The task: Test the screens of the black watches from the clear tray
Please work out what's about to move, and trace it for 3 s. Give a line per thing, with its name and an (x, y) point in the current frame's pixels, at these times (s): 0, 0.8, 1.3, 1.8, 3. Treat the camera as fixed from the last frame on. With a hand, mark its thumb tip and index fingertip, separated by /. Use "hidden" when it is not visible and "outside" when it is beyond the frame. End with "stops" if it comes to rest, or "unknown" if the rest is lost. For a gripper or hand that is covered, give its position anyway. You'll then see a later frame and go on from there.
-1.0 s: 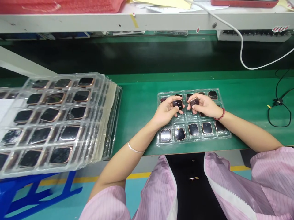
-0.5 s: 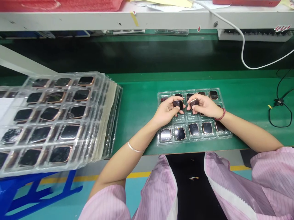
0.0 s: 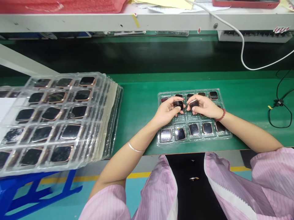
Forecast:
black square smartwatch: (178, 105) (178, 106) (178, 106) (179, 105) (172, 97)
black square smartwatch: (194, 105) (193, 106) (194, 105) (194, 106) (198, 158)
left hand: (182, 108)/(183, 100) (183, 107)/(183, 101) (181, 108)/(183, 100) (180, 112)/(182, 99) (174, 105)/(175, 90)
right hand: (190, 110)/(187, 104) (190, 111)/(186, 105) (190, 111)/(186, 105) (190, 112)/(186, 105) (217, 161)/(179, 151)

